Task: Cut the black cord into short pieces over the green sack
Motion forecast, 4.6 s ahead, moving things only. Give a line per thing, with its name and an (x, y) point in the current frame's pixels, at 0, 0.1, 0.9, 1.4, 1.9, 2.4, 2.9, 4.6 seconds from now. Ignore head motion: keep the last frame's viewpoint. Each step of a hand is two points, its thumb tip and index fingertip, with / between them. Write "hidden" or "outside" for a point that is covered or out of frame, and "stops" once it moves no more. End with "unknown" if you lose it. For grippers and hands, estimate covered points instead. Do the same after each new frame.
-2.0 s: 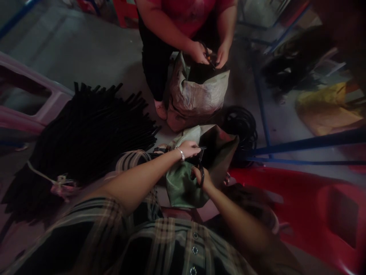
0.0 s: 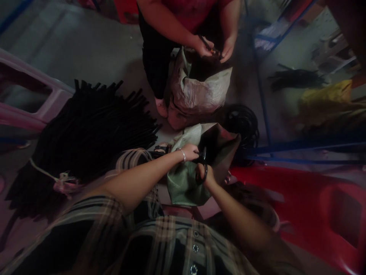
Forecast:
left hand: (197, 157)/(199, 157) (197, 154)/(199, 154) (199, 154)/(199, 148) (197, 149)/(196, 150) (196, 149)/(195, 150) (198, 148)/(198, 150) (200, 151)/(201, 152) (197, 151)/(198, 151)

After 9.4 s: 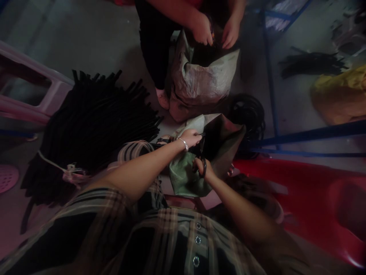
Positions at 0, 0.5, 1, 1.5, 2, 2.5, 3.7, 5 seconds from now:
left hand: (201, 139)/(200, 141) (202, 143)/(200, 144) (202, 145)/(200, 146) (202, 145)/(200, 147) (201, 143)/(200, 144) (199, 147)/(201, 140) (202, 144)/(202, 145) (198, 140)/(198, 141)

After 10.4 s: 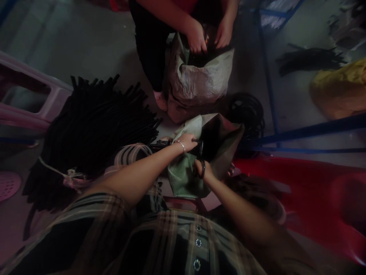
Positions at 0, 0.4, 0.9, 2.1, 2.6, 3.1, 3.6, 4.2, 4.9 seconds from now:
left hand: (196, 143)/(195, 142) (199, 146)/(199, 144) (198, 146)/(198, 146) (196, 141)/(197, 141) (199, 149)/(200, 148) (196, 147)/(197, 147) (196, 144)/(198, 143) (198, 147)/(199, 146) (197, 146)/(195, 147)

